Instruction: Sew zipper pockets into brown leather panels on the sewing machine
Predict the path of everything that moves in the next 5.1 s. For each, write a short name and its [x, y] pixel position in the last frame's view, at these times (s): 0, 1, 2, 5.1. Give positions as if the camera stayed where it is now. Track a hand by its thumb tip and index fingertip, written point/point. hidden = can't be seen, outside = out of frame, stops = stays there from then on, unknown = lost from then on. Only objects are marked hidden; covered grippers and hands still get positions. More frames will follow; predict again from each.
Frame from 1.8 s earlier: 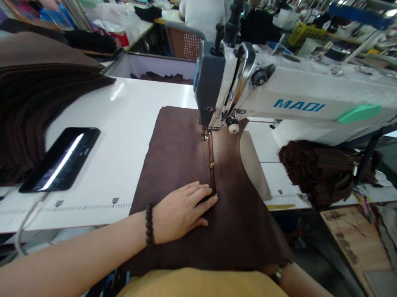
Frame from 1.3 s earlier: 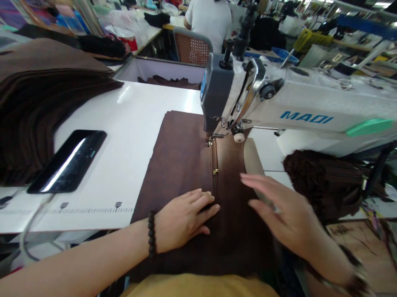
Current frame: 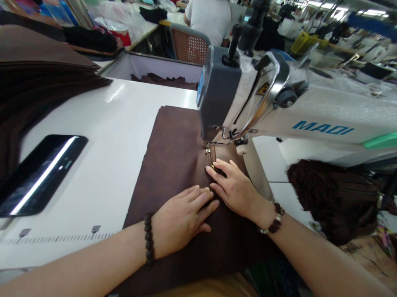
brown leather panel with zipper pocket: [202, 183] [202, 154] [199, 152] [238, 166]
left hand: [213, 230]/[219, 204] [207, 183]/[213, 172] [212, 188]/[215, 167] [194, 169]/[204, 164]
right hand: [213, 184]/[207, 169] [215, 156]/[210, 153] [215, 152]/[212, 158] unknown

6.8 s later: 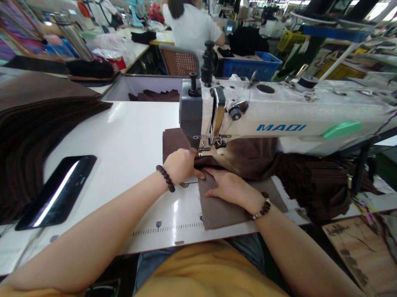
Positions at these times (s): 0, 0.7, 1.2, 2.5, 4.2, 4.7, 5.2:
brown leather panel with zipper pocket: [234, 158] [234, 155] [235, 164] [230, 161] [228, 167] [227, 166] [229, 163]
left hand: [202, 174]/[197, 161] [198, 157]/[199, 163] [202, 164]/[199, 166] [206, 177]/[199, 161] [205, 174]/[199, 161] stops

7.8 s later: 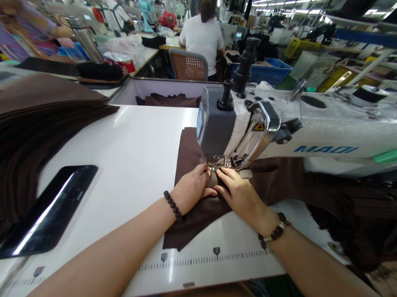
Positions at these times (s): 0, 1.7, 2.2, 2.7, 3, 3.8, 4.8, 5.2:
brown leather panel with zipper pocket: [247, 180] [245, 198] [242, 211] [232, 210] [229, 204] [225, 230] [246, 296] [258, 267]
left hand: [216, 194]/[210, 178] [206, 186]/[202, 188] unknown
right hand: [219, 185]/[216, 171] [257, 279]/[233, 224] [254, 250]/[241, 215] [225, 197]/[214, 182] [226, 192]/[215, 176] outside outside/[245, 281] outside/[253, 263]

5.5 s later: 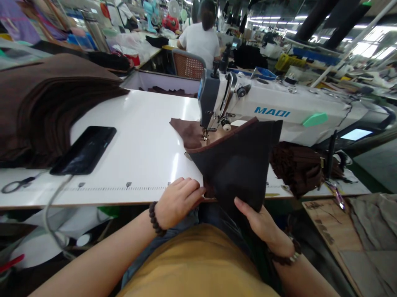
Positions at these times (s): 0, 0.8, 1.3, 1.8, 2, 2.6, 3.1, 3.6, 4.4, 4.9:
brown leather panel with zipper pocket: [223, 165] [216, 163] [215, 176] [211, 186] [210, 188] [212, 184] [211, 182] [211, 178] [208, 166] [207, 162]
left hand: [204, 195]/[204, 191] [208, 195]/[207, 199] [168, 152]/[168, 162] [205, 192]/[207, 161] [205, 189]/[207, 162] [207, 185]/[208, 158] [206, 185]/[209, 160] [205, 176]/[208, 153] [206, 161]/[207, 146] [206, 161]/[204, 148]
right hand: [235, 198]/[230, 185] [233, 200]/[226, 187] [227, 220]/[212, 207] [215, 178]/[207, 168] [209, 170]/[206, 162] [211, 172]/[209, 161] [212, 171]/[209, 160] [210, 164]/[208, 153] [206, 151]/[207, 142] [208, 159]/[209, 142]

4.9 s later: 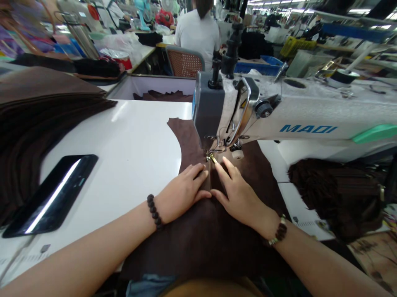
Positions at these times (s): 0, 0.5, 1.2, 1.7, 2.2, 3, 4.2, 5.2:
brown leather panel with zipper pocket: [214, 194] [215, 192] [215, 179] [214, 168] [214, 166] [214, 162] [213, 159] [225, 176]
left hand: [212, 194]/[208, 174] [210, 231]/[214, 204] [211, 216]/[215, 196] [209, 195]/[215, 182] [210, 195]/[215, 182] [209, 182]/[214, 172] [209, 174]/[212, 166] [197, 167]/[200, 161]
right hand: [215, 189]/[214, 165] [221, 203]/[214, 182] [221, 187]/[214, 170] [218, 174]/[212, 158] [219, 172]/[212, 158] [217, 162]/[213, 160] [216, 157]/[213, 162] [219, 218]/[219, 197]

